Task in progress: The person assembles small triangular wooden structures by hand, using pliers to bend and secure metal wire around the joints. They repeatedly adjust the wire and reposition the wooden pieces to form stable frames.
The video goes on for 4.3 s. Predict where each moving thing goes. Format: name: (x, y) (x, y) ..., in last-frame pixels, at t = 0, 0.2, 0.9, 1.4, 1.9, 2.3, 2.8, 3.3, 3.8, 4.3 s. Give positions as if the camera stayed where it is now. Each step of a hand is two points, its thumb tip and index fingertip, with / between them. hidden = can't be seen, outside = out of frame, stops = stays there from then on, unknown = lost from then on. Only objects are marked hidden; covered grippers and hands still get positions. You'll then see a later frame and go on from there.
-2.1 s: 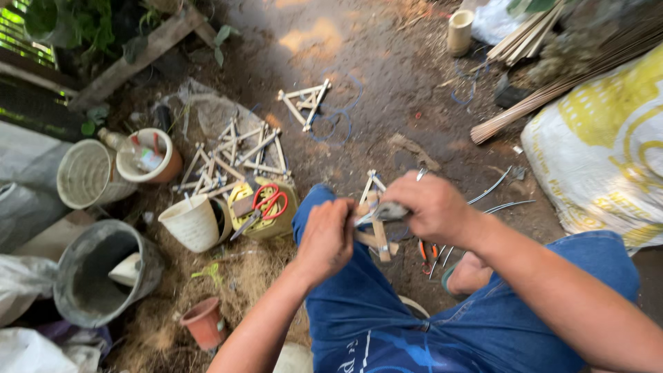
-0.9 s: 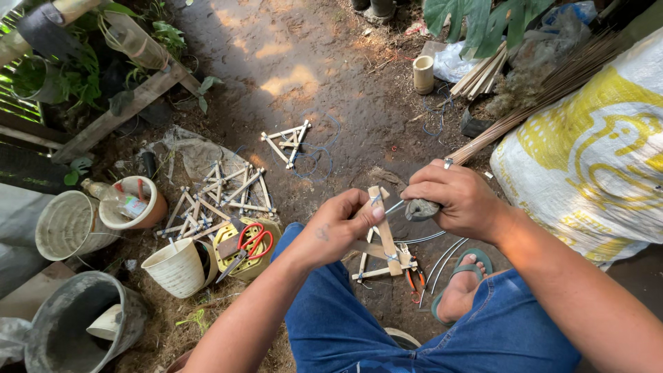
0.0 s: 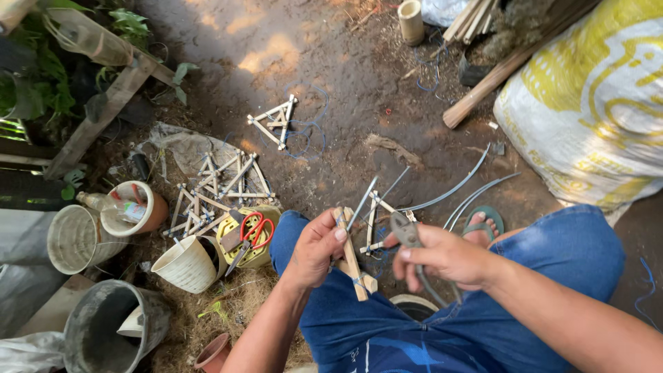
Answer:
wooden stick triangle frame: (352, 259) (354, 257) (342, 260) (349, 262) (355, 263) (355, 271) (359, 277) (337, 273) (329, 256) (334, 262)
grey metal pliers: (413, 249) (406, 258) (373, 254) (369, 260) (373, 259) (372, 265) (377, 268) (356, 261) (346, 252) (343, 254)
piece of metal wire: (362, 203) (363, 200) (355, 213) (363, 217) (373, 223) (372, 234) (380, 237) (359, 233) (341, 228) (339, 219)
left hand: (344, 229)/(351, 226) (344, 232)/(352, 209) (336, 234)/(343, 219) (341, 239)/(346, 223) (348, 247)/(347, 229) (345, 253)/(347, 246) (359, 254)/(346, 249) (327, 253)/(330, 246) (310, 252)/(312, 228) (327, 247)/(327, 242)
right hand: (401, 253)/(386, 244) (403, 266)/(374, 247) (389, 273)/(370, 267) (380, 278)/(363, 271) (381, 271)/(381, 260) (386, 287)/(380, 274) (394, 284)/(384, 267) (381, 274)/(372, 260) (368, 265)/(364, 251) (358, 266)/(354, 258)

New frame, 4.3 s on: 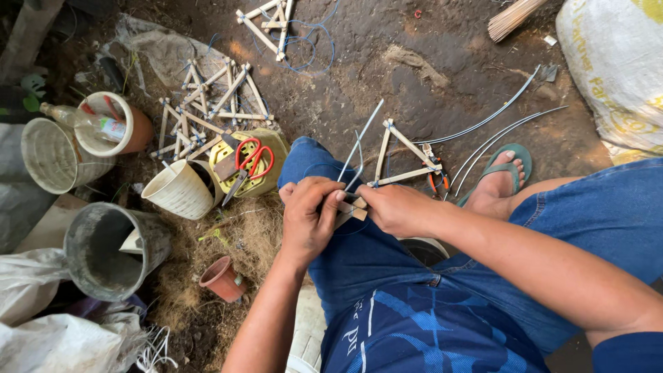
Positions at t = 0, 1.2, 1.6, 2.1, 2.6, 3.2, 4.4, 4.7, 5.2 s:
grey metal pliers: (355, 196) (349, 193) (349, 191) (346, 189) (347, 190) (347, 190) (357, 182) (363, 181) (363, 176)
piece of metal wire: (354, 157) (344, 155) (343, 156) (335, 155) (335, 160) (332, 170) (367, 166) (365, 159) (359, 158)
left hand: (342, 193)/(341, 187) (341, 201)/(334, 200) (337, 197)/(324, 195) (332, 196)/(327, 200) (330, 191)/(322, 201) (327, 187)/(323, 190) (347, 193)/(338, 191) (345, 189)/(336, 194) (348, 183)/(340, 191)
right hand: (372, 209)/(368, 200) (374, 198)/(368, 189) (373, 195)/(366, 186) (371, 191)/(362, 179) (373, 191)/(362, 176) (373, 191)/(363, 176) (381, 184)/(372, 175) (375, 194)/(388, 176) (374, 186)/(385, 172)

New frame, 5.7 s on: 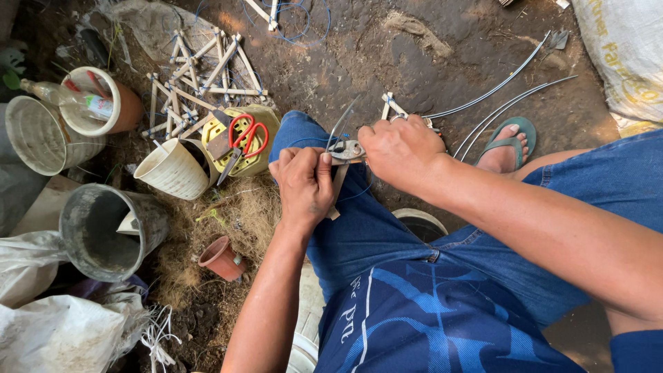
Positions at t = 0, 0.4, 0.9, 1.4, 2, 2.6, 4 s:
wooden stick triangle frame: (339, 179) (335, 186) (330, 187) (322, 162) (320, 174) (322, 168) (317, 175)
grey metal pliers: (348, 151) (341, 156) (342, 158) (353, 138) (354, 146) (345, 146) (394, 176)
piece of metal wire: (337, 127) (321, 136) (323, 131) (337, 130) (349, 145) (340, 145) (324, 177)
left hand: (329, 155)/(327, 161) (321, 151)/(311, 172) (321, 143)/(308, 162) (302, 145)/(314, 140) (321, 157)/(323, 151) (318, 152)/(321, 157) (313, 171)/(310, 158)
right hand: (371, 150)/(377, 145) (362, 147)/(368, 150) (363, 148)/(369, 152) (366, 144)/(377, 137) (373, 146)/(380, 139) (371, 144)/(376, 141) (384, 184)/(369, 182)

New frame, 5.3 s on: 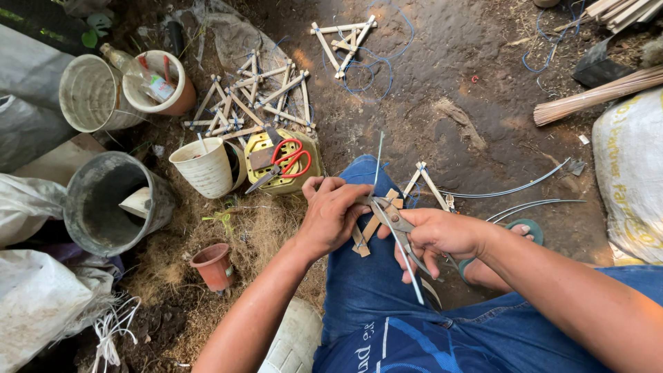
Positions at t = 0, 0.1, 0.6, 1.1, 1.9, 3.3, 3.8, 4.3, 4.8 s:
wooden stick triangle frame: (370, 221) (369, 221) (374, 224) (374, 225) (374, 223) (376, 224) (372, 225) (375, 226) (370, 238)
grey metal pliers: (400, 228) (401, 228) (394, 216) (394, 214) (391, 213) (391, 215) (386, 214) (389, 211) (394, 216)
piece of metal wire: (385, 216) (384, 215) (377, 219) (379, 223) (372, 225) (371, 231) (362, 233) (368, 232) (385, 246)
left hand: (366, 209)/(370, 188) (365, 209)/(371, 191) (367, 210)/(378, 188) (372, 210)/(372, 191) (369, 192)/(369, 192) (372, 184)/(368, 200) (367, 187)/(369, 194) (377, 187)/(374, 197) (379, 186)/(369, 204)
right hand: (416, 245)/(385, 235) (416, 243)/(387, 235) (409, 242)/(397, 239) (390, 232)/(401, 241) (393, 228)/(406, 226) (410, 226)/(413, 223) (397, 238)/(405, 235) (413, 229)/(411, 219) (428, 231)/(430, 227)

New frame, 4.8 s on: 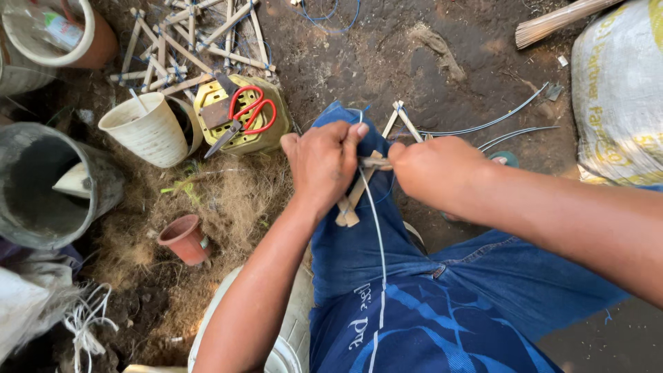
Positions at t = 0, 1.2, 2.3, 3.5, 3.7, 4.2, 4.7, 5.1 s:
wooden stick triangle frame: (353, 191) (388, 135) (429, 168) (421, 135) (420, 132) (423, 138) (403, 132) (414, 137)
grey metal pliers: (377, 163) (453, 131) (489, 167) (497, 145) (498, 146) (484, 152) (501, 161) (485, 138)
piece of metal wire: (370, 197) (432, 103) (426, 198) (522, 149) (508, 162) (490, 222) (442, 217) (430, 206)
left hand: (360, 130)/(349, 152) (390, 185)/(380, 160) (415, 180)/(423, 170) (384, 123)/(355, 102) (378, 124)/(372, 110) (407, 130)/(410, 106) (386, 115)/(389, 89) (392, 122)/(396, 88)
right hand: (416, 177)/(417, 172) (430, 156)/(425, 150) (490, 164)/(484, 152) (461, 149)/(448, 141) (456, 151)/(444, 136) (440, 155)/(430, 135) (480, 149)/(460, 131) (457, 138)/(440, 136)

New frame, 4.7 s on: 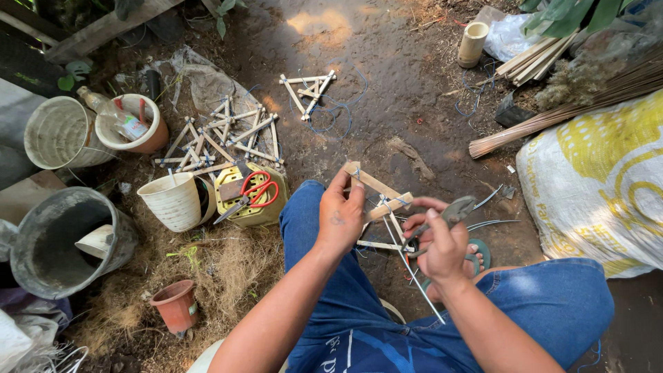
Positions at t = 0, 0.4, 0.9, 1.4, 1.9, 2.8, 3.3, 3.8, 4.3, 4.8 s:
wooden stick triangle frame: (375, 196) (383, 199) (388, 198) (393, 212) (395, 215) (400, 245) (403, 250) (422, 251) (406, 254) (397, 282)
grey metal pliers: (448, 218) (434, 201) (438, 197) (438, 197) (436, 200) (434, 214) (434, 218) (461, 222) (452, 234) (444, 254)
piece of metal wire: (409, 264) (398, 254) (393, 248) (404, 258) (412, 273) (422, 294) (419, 254) (413, 247) (431, 292) (401, 257)
left hand: (362, 182)/(364, 167) (366, 186)/(369, 165) (363, 185)/(371, 172) (367, 192)/(376, 171) (385, 194)/(397, 194) (390, 226)/(386, 184) (379, 220)/(391, 195) (379, 235)/(390, 224) (387, 222)/(391, 216) (400, 230)/(402, 241)
right hand: (430, 208)/(417, 197) (413, 200)/(403, 200) (424, 194)/(411, 194) (428, 197)/(414, 196) (427, 200)/(410, 204) (421, 217)/(410, 224) (424, 217)/(410, 224) (444, 216)/(435, 226) (439, 229)/(423, 235) (428, 249)/(414, 243)

